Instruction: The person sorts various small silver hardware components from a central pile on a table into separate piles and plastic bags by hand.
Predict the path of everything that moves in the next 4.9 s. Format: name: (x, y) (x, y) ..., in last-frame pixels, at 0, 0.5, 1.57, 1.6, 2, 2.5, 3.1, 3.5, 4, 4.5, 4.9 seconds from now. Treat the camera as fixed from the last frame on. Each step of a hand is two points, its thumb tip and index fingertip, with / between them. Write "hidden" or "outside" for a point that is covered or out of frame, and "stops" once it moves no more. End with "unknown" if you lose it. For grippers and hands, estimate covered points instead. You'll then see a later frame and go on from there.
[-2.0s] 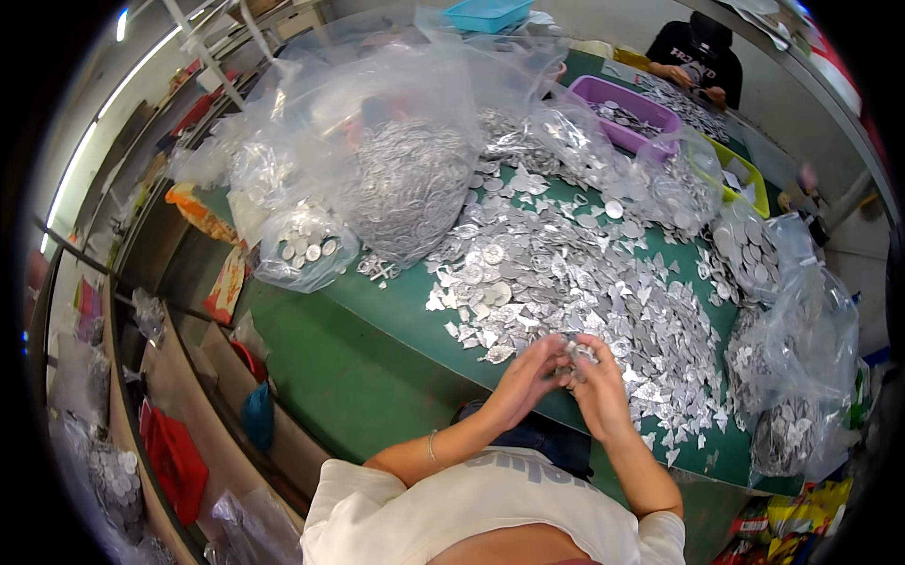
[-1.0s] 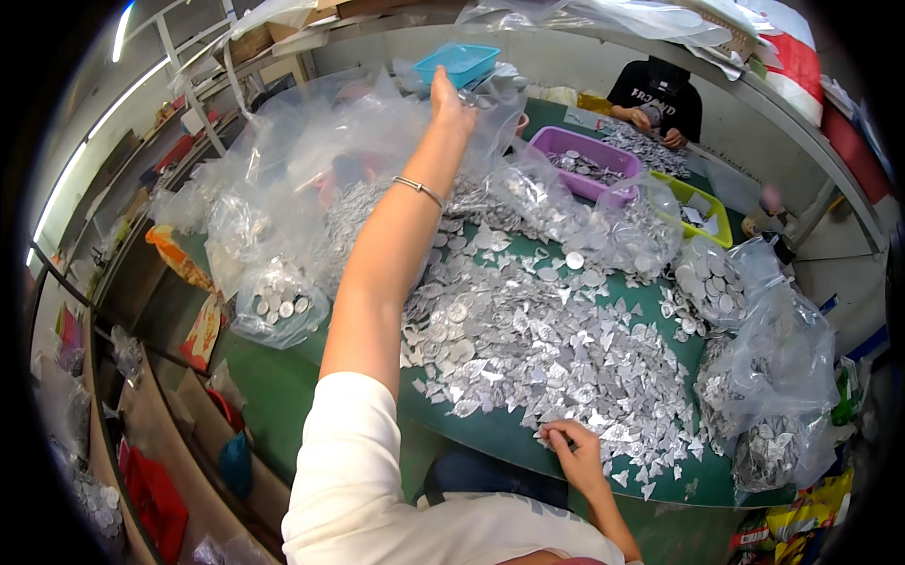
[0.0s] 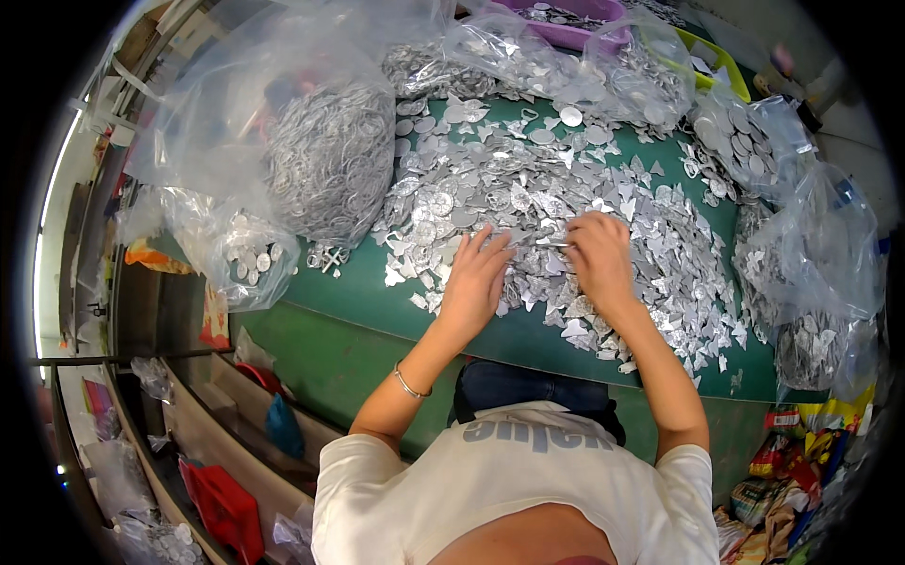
stack of embossed silver metal plates: hidden hidden (492, 207) (489, 207) (468, 199) (458, 196) (466, 198) (501, 213) (437, 221) (419, 283) (423, 275)
left hand: (500, 268)/(511, 246) (515, 208)/(527, 186) (477, 171)/(503, 201) (475, 171)/(495, 205) (469, 171)/(485, 157) (459, 167)/(473, 158) (460, 164)/(487, 160) (484, 164)/(531, 177) (422, 176)/(431, 200) (408, 258)/(415, 242) (402, 237)/(417, 226)
right hand: (570, 252)/(572, 240) (555, 217)/(561, 193) (614, 255)/(609, 248) (609, 254)/(603, 246) (539, 205)/(547, 187) (524, 180)/(544, 174) (517, 155)/(523, 144) (559, 152)/(560, 151) (509, 184)/(509, 172) (415, 195)/(414, 175) (424, 231)/(429, 228)

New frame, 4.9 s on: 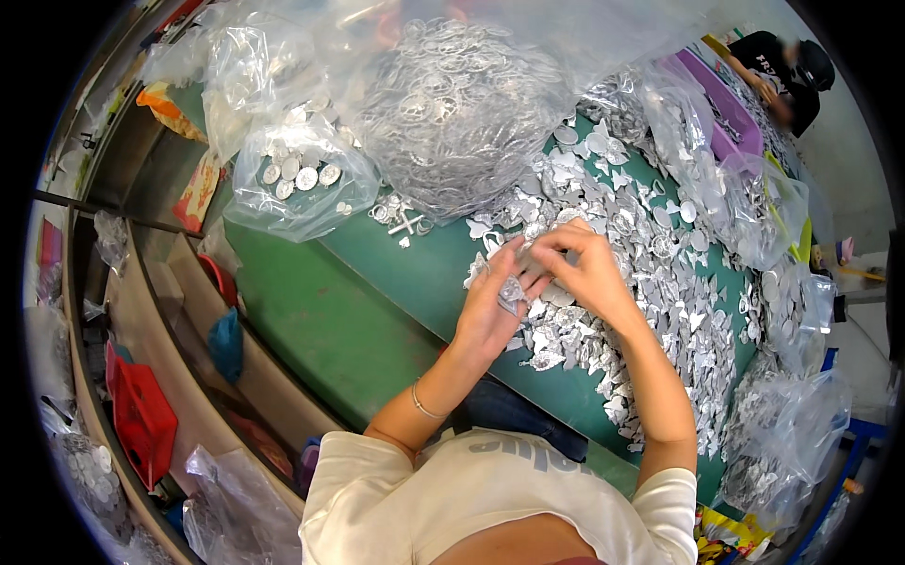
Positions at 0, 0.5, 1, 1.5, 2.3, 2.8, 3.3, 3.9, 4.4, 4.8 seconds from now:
stack of embossed silver metal plates: (511, 294) (493, 306) (493, 311) (503, 301) (462, 311) (487, 311) (479, 303) (472, 298) stops
left hand: (512, 246)/(524, 239) (500, 269)/(507, 265) (502, 276)/(507, 271) (488, 270)/(512, 262) (480, 296)/(485, 295) (488, 280)/(515, 275) (477, 282)/(497, 261) (474, 283)/(483, 260) (463, 278)/(473, 253) (467, 278)/(475, 253)
right hand: (539, 254)/(542, 251) (505, 196)/(520, 188) (499, 202)/(516, 185) (524, 255)/(525, 235) (576, 210)/(580, 204) (533, 283)/(523, 273) (562, 250)/(567, 216) (527, 319)/(528, 273) (567, 303)/(561, 279) (584, 282)/(595, 263)

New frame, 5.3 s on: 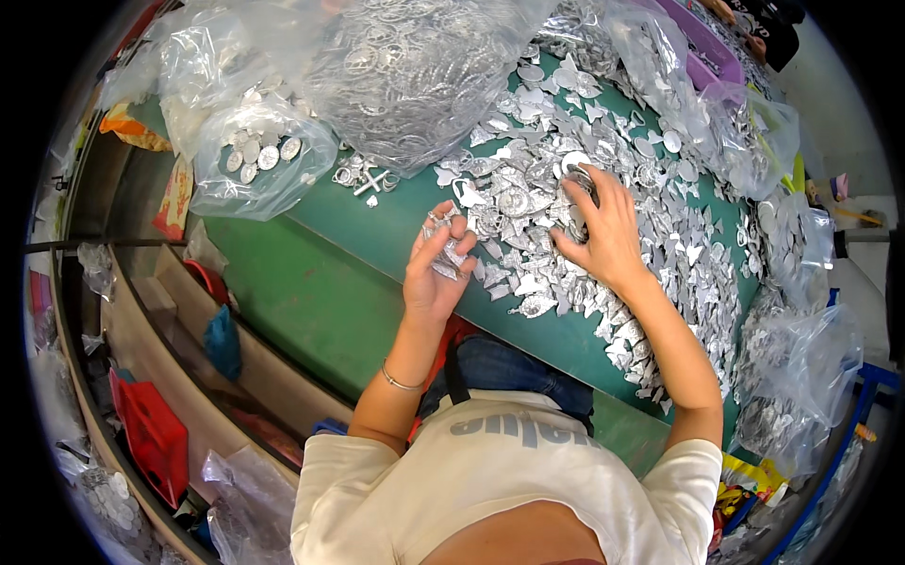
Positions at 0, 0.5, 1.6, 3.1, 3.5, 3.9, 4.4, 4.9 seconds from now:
stack of embossed silver metal plates: (444, 250) (439, 245) (459, 260) (496, 296) (522, 321) (539, 334) (558, 352) (593, 358)
left hand: (441, 231)/(446, 203) (433, 225)/(439, 199) (460, 251)/(487, 234) (515, 292)/(514, 269) (535, 309)/(541, 293) (545, 325)/(556, 301) (573, 324)/(580, 312) (606, 355)/(609, 321)
right hand: (563, 228)/(571, 185) (604, 171)/(607, 157) (609, 235)/(613, 232) (611, 269)/(619, 256) (673, 292)/(676, 278) (611, 344)/(625, 330) (655, 315)/(668, 310) (625, 362)/(630, 362)

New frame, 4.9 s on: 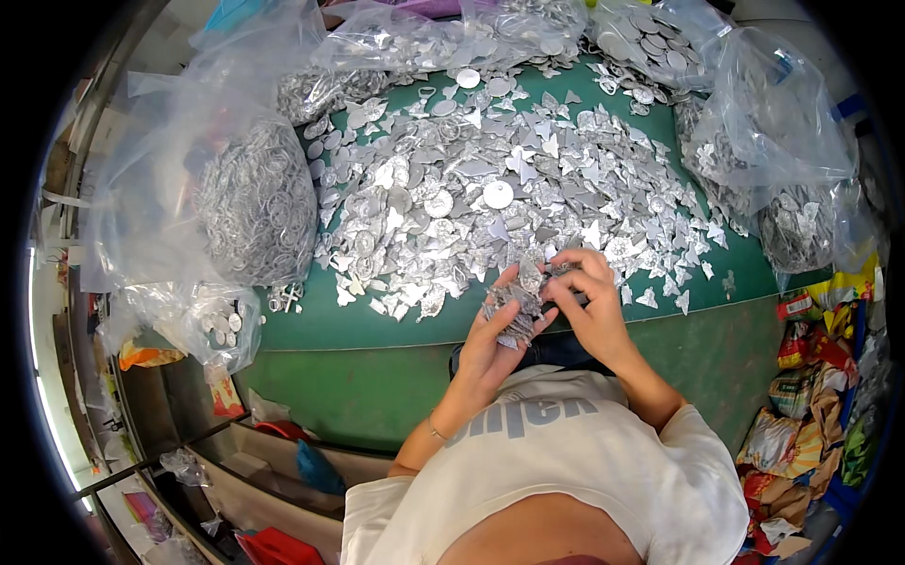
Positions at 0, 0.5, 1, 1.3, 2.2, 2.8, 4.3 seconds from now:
stack of embossed silver metal plates: (515, 311) (509, 319) (513, 320) (504, 326) (542, 308) (552, 300) (540, 295)
left hand: (515, 303)/(515, 268) (518, 312)/(515, 276) (504, 313)/(518, 283) (497, 319)/(505, 287) (524, 291)/(536, 263) (521, 285)/(544, 253) (518, 276)/(538, 250)
right hand: (552, 293)/(558, 289) (574, 258)/(587, 253) (530, 299)/(527, 292) (533, 274)/(532, 249) (616, 257)/(628, 248) (634, 185)/(649, 160) (560, 259)/(564, 263)

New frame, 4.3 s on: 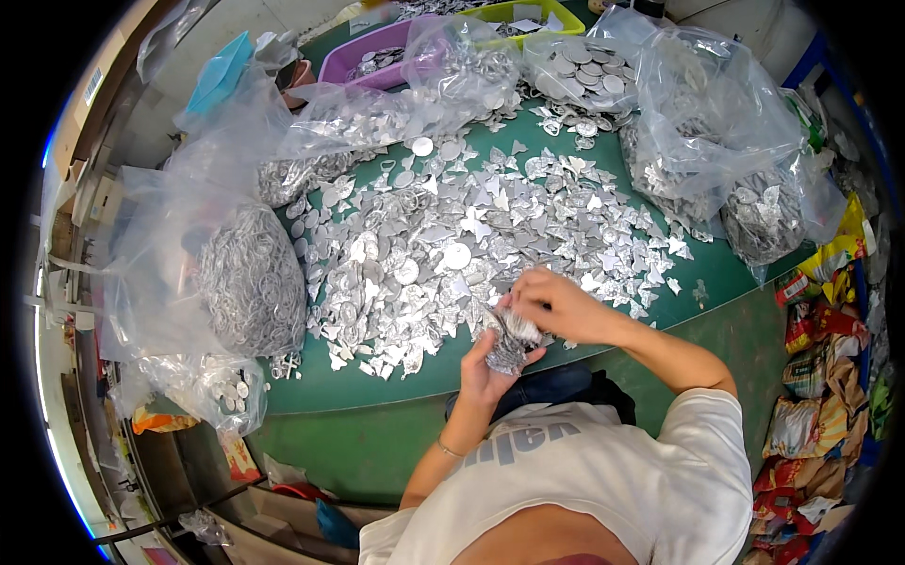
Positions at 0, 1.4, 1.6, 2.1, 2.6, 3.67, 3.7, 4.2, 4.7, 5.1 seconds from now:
stack of embossed silver metal plates: (511, 340) (512, 344) (508, 348) (506, 335) (543, 305) (779, 193) (780, 193) hidden hidden hidden
clear plastic bag of silver plates: (769, 213) (769, 213) (769, 213) (769, 213) (769, 213) (776, 213) (777, 215) (776, 213) (759, 196) (760, 207)
left hand: (486, 327)/(504, 299) (513, 339)/(512, 311) (503, 337)/(505, 308) (489, 308)/(498, 289) (536, 281)/(529, 260) (787, 181)/(779, 160) (787, 187)/(780, 165) (780, 198)/(785, 167) (768, 252)/(774, 236) (746, 265)/(768, 251)
right hand: (518, 306)/(525, 308) (530, 332)/(514, 314) (535, 329)/(521, 308) (489, 344)/(494, 294) (827, 195)/(854, 179) (778, 241)/(784, 240) (779, 241)/(786, 240) (793, 249)/(791, 242) (770, 209)/(779, 192) (786, 200)/(790, 184)

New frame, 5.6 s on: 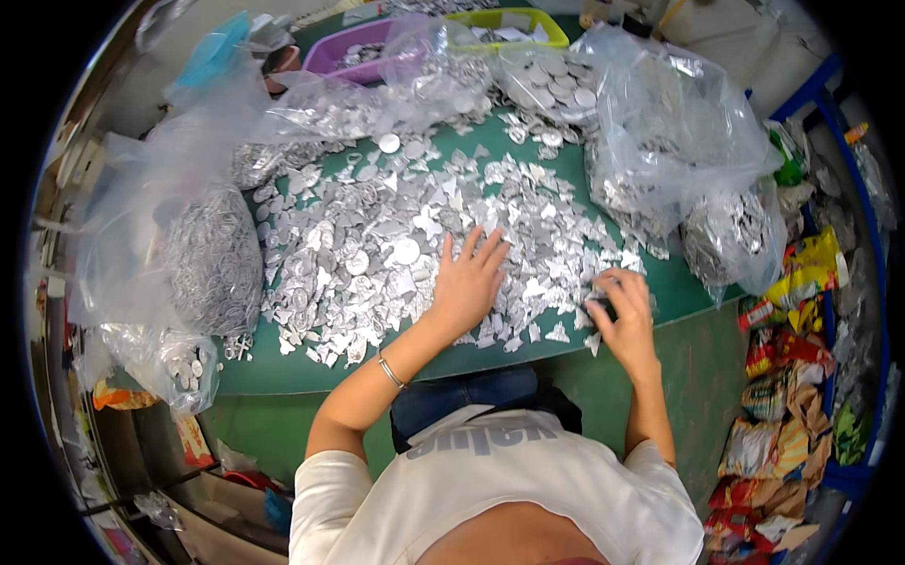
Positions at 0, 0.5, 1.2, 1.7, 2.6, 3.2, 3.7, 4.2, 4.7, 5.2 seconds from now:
bunch of silver butterfly-shaped pieces: hidden (601, 339) (537, 377) (529, 378) (529, 380) (523, 376) (526, 377) (534, 381) stops
left hand: (499, 275)/(503, 245) (557, 391)/(572, 395) (538, 353)/(559, 356) (537, 356)/(553, 360) (534, 354)/(553, 360) (517, 353)/(530, 353) (537, 365)/(554, 368) (534, 357)/(553, 357) stops
right hand: (592, 307)/(599, 283) (587, 350)/(595, 335) (547, 388)/(553, 354) (561, 317)/(570, 295) (573, 320)/(575, 311) (531, 374)/(530, 355) (565, 334)/(569, 316) (550, 384)/(553, 360) (556, 391)/(556, 364) (553, 400)/(551, 373)

